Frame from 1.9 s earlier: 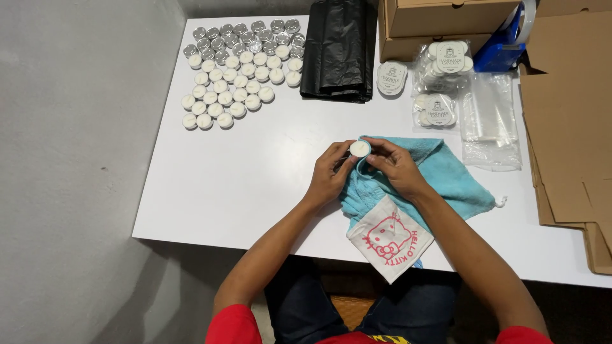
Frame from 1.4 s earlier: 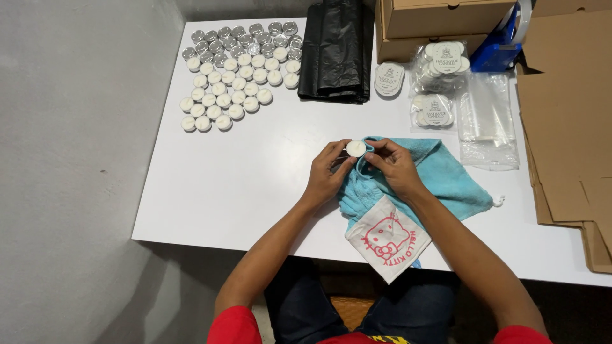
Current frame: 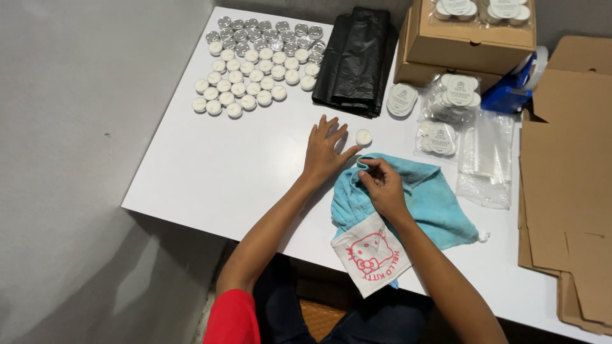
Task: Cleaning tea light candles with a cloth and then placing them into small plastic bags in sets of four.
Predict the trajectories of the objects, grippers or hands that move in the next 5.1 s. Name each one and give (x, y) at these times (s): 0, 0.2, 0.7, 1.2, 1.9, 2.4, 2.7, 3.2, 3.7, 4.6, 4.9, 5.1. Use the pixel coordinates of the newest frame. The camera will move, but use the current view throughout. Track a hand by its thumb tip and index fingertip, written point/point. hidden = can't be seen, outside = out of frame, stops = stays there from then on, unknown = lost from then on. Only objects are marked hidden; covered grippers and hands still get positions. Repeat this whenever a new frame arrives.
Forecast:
white tea light candle: (234, 111) (234, 111) (228, 113) (288, 127) (356, 154) (356, 160) stops
left hand: (360, 149)/(346, 128) (302, 124)/(293, 116) (242, 116)/(223, 115) (295, 137)/(281, 120) (355, 165)/(354, 146) (356, 170)/(356, 150) stops
right hand: (360, 173)/(360, 163) (361, 172)/(360, 163) (363, 171)/(362, 163) (368, 168)/(368, 155) (380, 163)/(376, 151) (367, 169)/(369, 152) (364, 171)/(365, 153) (371, 167)/(369, 152) (365, 171)/(366, 154) (365, 170)/(365, 154) (366, 171)/(366, 157) (368, 172)/(368, 162)

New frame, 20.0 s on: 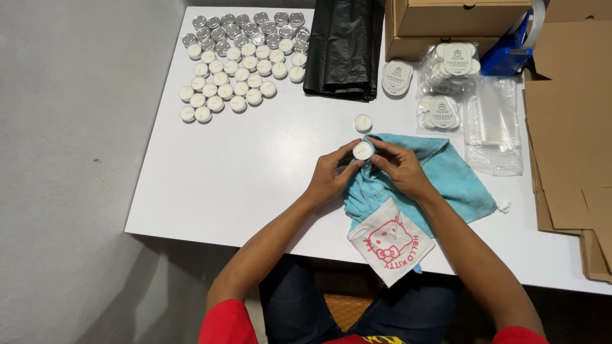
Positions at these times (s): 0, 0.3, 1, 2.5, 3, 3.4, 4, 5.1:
white tea light candle: (362, 150) (361, 150) (362, 152) (362, 153) (362, 153) (362, 154) (336, 133) (346, 121)
left hand: (363, 161)/(362, 136) (362, 161)/(360, 136) (363, 164)/(361, 141) (363, 164)/(362, 141) (365, 164)/(362, 142) (365, 165)/(362, 144) (338, 143)/(328, 128) (300, 128)/(288, 117)
right hand: (372, 156)/(368, 139) (372, 156)/(370, 144) (374, 158)/(373, 147) (372, 158)/(367, 143) (373, 158)/(370, 145) (372, 156)/(369, 147) (386, 148)/(382, 135) (383, 148)/(378, 135)

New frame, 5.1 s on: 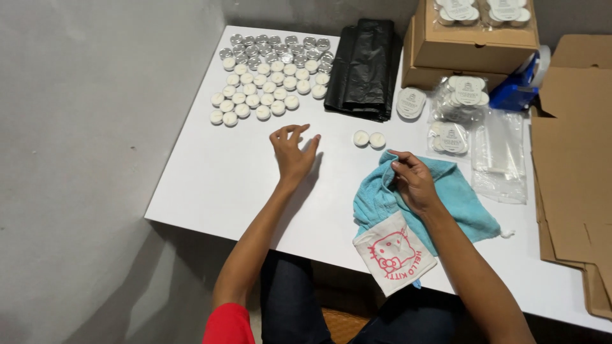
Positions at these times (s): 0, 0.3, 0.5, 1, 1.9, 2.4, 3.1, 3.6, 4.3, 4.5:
white tea light candle: (216, 117) (216, 117) (216, 117) (215, 117) (371, 155) (369, 159) (372, 166) stops
left hand: (318, 139)/(308, 129) (229, 137)/(222, 130) (213, 137)/(205, 129) (222, 123)/(209, 113) (373, 166)/(369, 146) (373, 170)/(367, 152) (373, 176)/(369, 157) stops
right hand: (394, 165)/(390, 152) (394, 164)/(390, 151) (395, 164)/(391, 152) (396, 163)/(391, 152) (401, 161)/(394, 149) (386, 164)/(380, 150) (380, 172)/(378, 156) (382, 174)/(381, 165) stops

